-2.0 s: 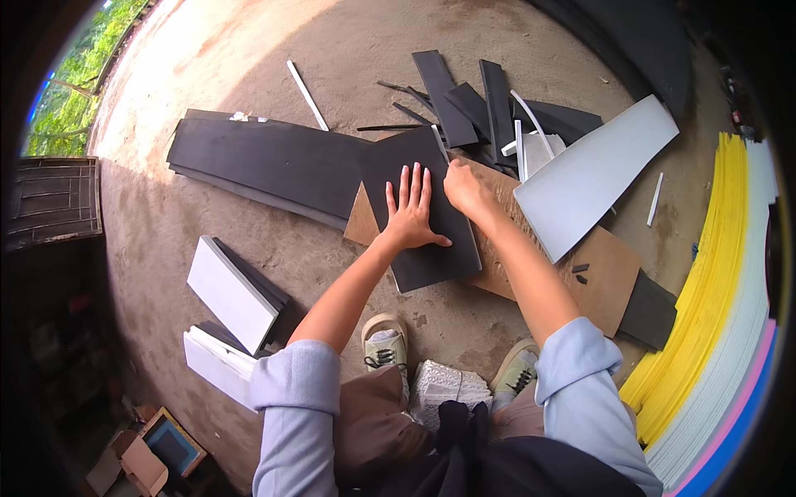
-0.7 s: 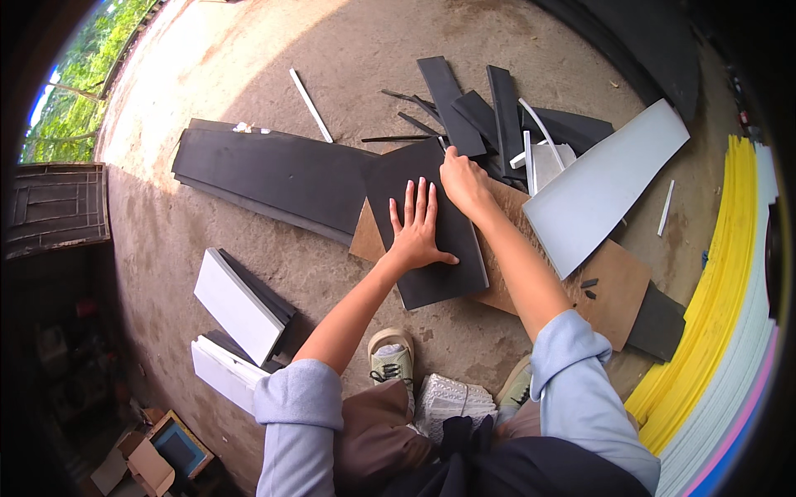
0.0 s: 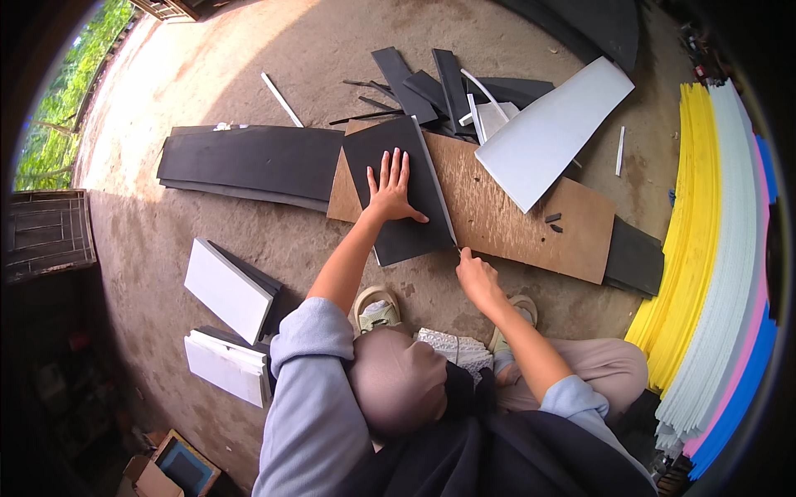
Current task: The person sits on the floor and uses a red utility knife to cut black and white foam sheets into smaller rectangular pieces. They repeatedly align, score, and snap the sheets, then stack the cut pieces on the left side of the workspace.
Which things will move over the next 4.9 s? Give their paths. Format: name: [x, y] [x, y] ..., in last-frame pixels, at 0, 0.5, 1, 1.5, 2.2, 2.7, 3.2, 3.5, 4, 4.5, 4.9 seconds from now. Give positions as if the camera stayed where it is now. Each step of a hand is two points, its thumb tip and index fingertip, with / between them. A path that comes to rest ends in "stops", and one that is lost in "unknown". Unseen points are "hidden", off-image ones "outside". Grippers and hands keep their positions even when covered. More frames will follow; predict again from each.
red utility knife: [459, 250] [477, 237] [463, 201] [461, 140] [581, 140] [503, 188] [492, 175] [495, 171] [490, 170] [490, 162] [495, 180]
black rectangular foam sheet: [398, 190] [398, 190] [398, 191] [332, 192] [324, 200] stops
white rectangular foam piece: hidden hidden hidden [412, 171] [460, 158] [425, 199] [426, 207] stops
left hand: [424, 224]/[402, 154] [424, 217]/[394, 153] [437, 190]/[393, 149] [365, 173]/[335, 150] [420, 103]/[399, 69] [449, 150]/[445, 125] [460, 139]/[449, 120] [465, 136]/[451, 129] [463, 138]/[449, 130] [480, 157]/[466, 143] [471, 162]/[454, 148]
right hand: [460, 265]/[468, 262] [476, 249]/[483, 256] [446, 193]/[452, 196] [443, 163]/[456, 156] [576, 147]/[582, 139] [489, 171]/[502, 155] [490, 182]/[502, 174] [497, 178]/[506, 174] [497, 183]/[506, 182] [499, 186]/[506, 177] [500, 206]/[508, 195]

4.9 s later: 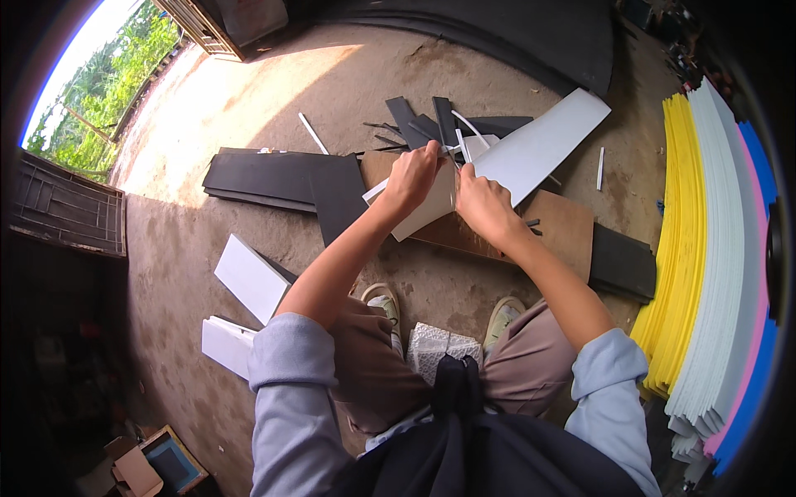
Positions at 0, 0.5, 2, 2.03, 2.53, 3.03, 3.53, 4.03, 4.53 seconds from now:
red utility knife: [459, 170] [459, 173] [463, 233] [462, 233] [461, 230] [501, 240] [511, 141] [463, 180] [468, 153]
white rectangular foam piece: [415, 199] [417, 199] [415, 191] [414, 191] [414, 182] [417, 184] [425, 186] [414, 235] [412, 218]
thin white foam strip: hidden hidden hidden hidden hidden [458, 172] [445, 167] [429, 161] [438, 160]
left hand: [443, 161]/[432, 153] [458, 160]/[449, 146] [457, 163]/[446, 150] [457, 163]/[445, 151] [456, 158]/[443, 146] [451, 158]/[435, 143] [397, 140]/[400, 126] [374, 150]/[378, 148] [433, 163]/[421, 149]
right hand: [464, 188]/[471, 182] [460, 187]/[467, 176] [463, 242]/[470, 237] [462, 243]/[469, 237] [461, 238]/[466, 234] [494, 228]/[499, 224] [498, 138]/[501, 139] [457, 171]/[466, 176] [439, 175]/[450, 164]

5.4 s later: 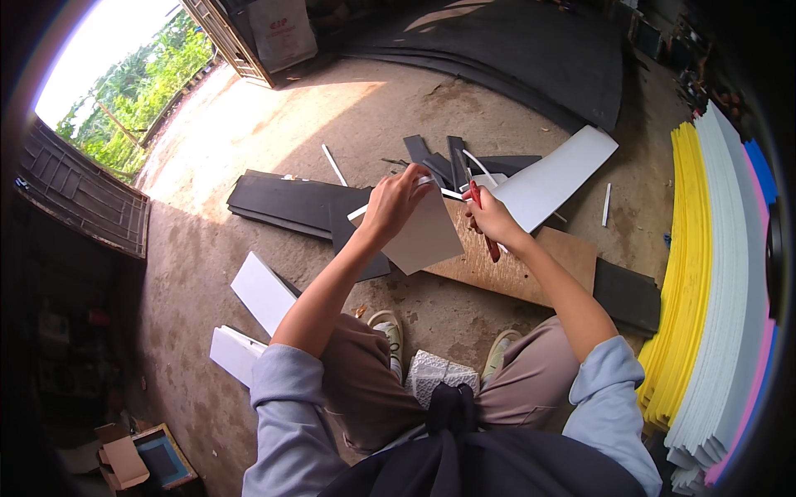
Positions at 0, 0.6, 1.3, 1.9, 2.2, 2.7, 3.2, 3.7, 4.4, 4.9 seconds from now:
red utility knife: [479, 211] [473, 221] [470, 219] [469, 228] [474, 227] [469, 228] [499, 213] [438, 229] [439, 238] [439, 238]
white rectangular foam piece: [414, 230] [422, 226] [421, 224] [420, 228] [424, 228] [421, 229] [394, 210] [331, 221] [280, 266] [265, 297]
left hand: [431, 188]/[424, 175] [440, 187]/[431, 179] [439, 191]/[428, 183] [439, 198]/[429, 185] [443, 201]/[435, 187] [440, 204]/[433, 189] [362, 172]/[361, 156] [322, 265]/[317, 259] [288, 310]/[278, 308] [283, 332]/[269, 333]
right hand: [466, 201]/[470, 198] [462, 212]/[470, 217] [453, 217]/[463, 220] [459, 217]/[466, 223] [460, 213]/[467, 216] [459, 222]/[465, 229] [491, 212]/[502, 209] [445, 248]/[452, 232] [323, 271]/[321, 258] [316, 300]/[305, 288]

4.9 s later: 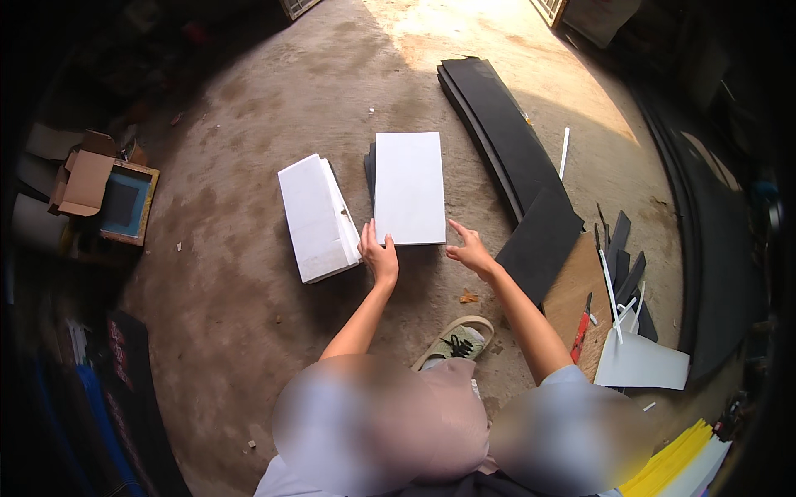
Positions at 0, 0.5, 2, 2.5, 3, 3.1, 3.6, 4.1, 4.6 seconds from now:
red utility knife: [581, 331] [581, 331] [639, 458] [651, 416] [616, 335] [610, 327] [614, 338] [620, 391] [624, 389]
black rectangular foam sheet: [540, 246] [540, 246] [540, 246] [540, 246] [539, 240] [534, 239] [585, 229] [588, 311] [584, 311]
long white foam sheet: [641, 363] [646, 360] [639, 365] [594, 368] [597, 337] [597, 333] [599, 336] [598, 345] [613, 349]
left hand: [387, 235]/[372, 220] [537, 289]/[546, 285] [608, 339]/[608, 328] [540, 274]/[539, 276] [507, 260]/[493, 237] [492, 262]/[470, 243] [533, 218]/[514, 194] [559, 268]/[562, 244] [556, 267]/[563, 245]
right hand: [450, 246]/[450, 223] [605, 337]/[610, 326] [631, 462]/[635, 460] [645, 418]/[649, 415] [596, 344]/[615, 336] [591, 339]/[608, 329] [595, 343]/[605, 339] [612, 381]/[611, 385] [617, 380]/[616, 383]

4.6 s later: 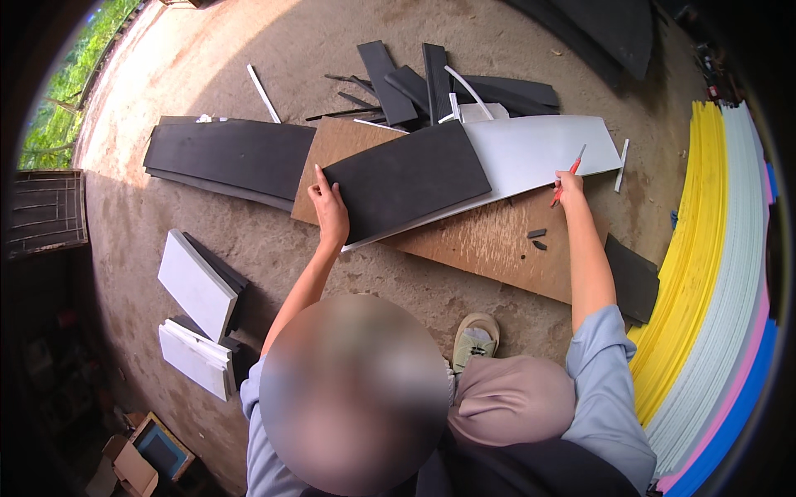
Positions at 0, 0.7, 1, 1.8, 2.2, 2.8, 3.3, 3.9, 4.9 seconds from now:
red utility knife: [570, 174] [558, 225] [535, 198] [546, 210] stops
black rectangular foam sheet: [405, 181] [393, 206] [390, 207] [397, 198] [397, 200] [396, 200] [402, 201] [403, 203] [408, 202]
long white foam sheet: [495, 164] [482, 204] [484, 205] [492, 199] stops
left hand: [334, 185]/[315, 165] [324, 202]/[307, 180] [329, 216]/[323, 201] [339, 204]/[335, 184] [339, 204]/[338, 186] [342, 214]/[338, 195] [340, 244]/[338, 207] [334, 243]/[336, 208] [334, 243]/[336, 212]
right hand: [554, 171]/[557, 174] [546, 231]/[561, 231] [526, 206]/[549, 193] [472, 211]/[498, 191] [473, 215]/[497, 194] [475, 214]/[498, 191] [472, 213]/[490, 193] [468, 214]/[487, 195] [469, 209]/[484, 195]

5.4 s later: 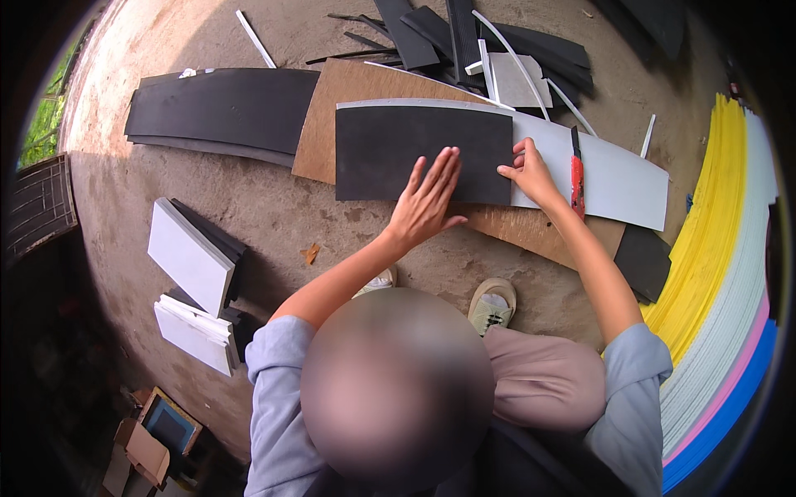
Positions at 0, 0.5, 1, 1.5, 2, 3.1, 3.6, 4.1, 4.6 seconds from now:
red utility knife: [577, 174] [577, 174] [577, 174] [577, 174] [572, 165] [510, 142] [507, 240] [526, 145] [510, 137]
left hand: [461, 219]/[451, 162] [467, 194]/[451, 143] [377, 170]/[343, 122] [377, 162]/[375, 121] [501, 194]/[501, 135] unknown
right hand: [498, 170]/[515, 152] [503, 172]/[518, 153] [516, 168]/[526, 152] [523, 171]/[536, 161] [563, 184]/[583, 172] [501, 153]/[509, 155] [499, 246]/[506, 248] [518, 160]/[525, 160] [503, 147]/[510, 150]

